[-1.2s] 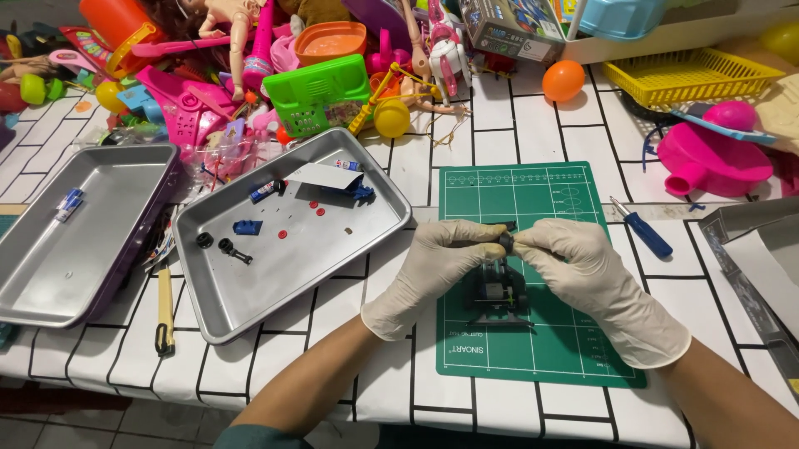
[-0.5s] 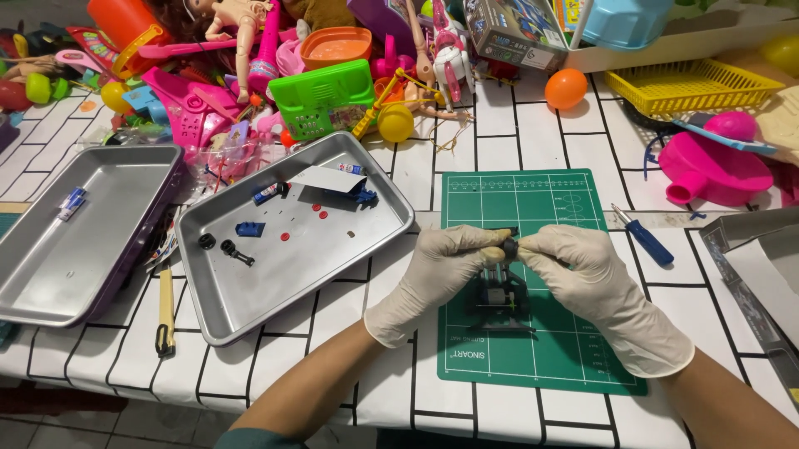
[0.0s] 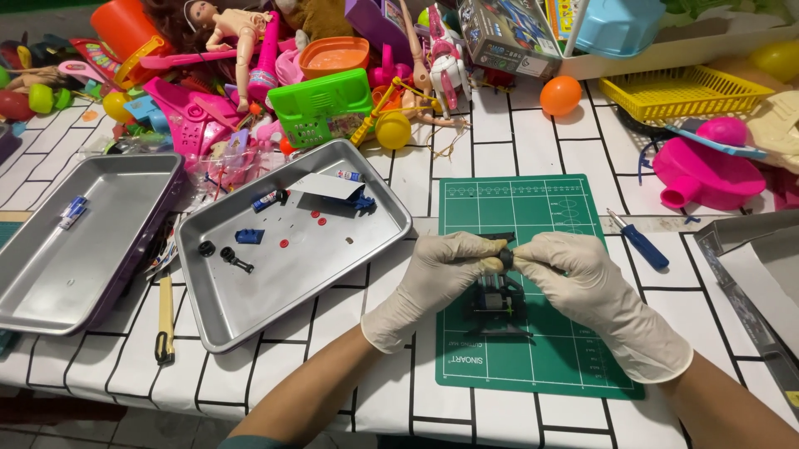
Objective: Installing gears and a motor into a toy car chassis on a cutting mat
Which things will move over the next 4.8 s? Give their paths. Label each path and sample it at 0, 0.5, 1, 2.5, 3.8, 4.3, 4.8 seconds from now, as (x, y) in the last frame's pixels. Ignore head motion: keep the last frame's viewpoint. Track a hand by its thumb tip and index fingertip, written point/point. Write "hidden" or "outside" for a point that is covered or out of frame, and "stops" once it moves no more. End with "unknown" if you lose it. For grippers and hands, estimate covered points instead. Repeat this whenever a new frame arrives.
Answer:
right hand: (517, 256)/(508, 261) (517, 257)/(508, 268) (514, 256)/(506, 263) (512, 263)/(508, 278) (519, 252)/(507, 253) (517, 261)/(501, 264) (522, 259)/(505, 271)

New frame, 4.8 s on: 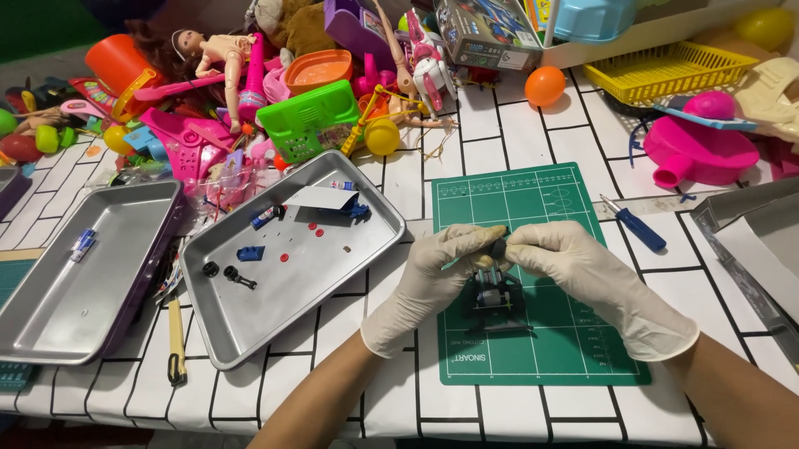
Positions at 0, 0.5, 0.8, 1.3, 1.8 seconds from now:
right hand: (512, 255)/(496, 268) (505, 256)/(492, 264) (505, 256)/(491, 261) (509, 245)/(501, 247) (502, 246)/(492, 254)

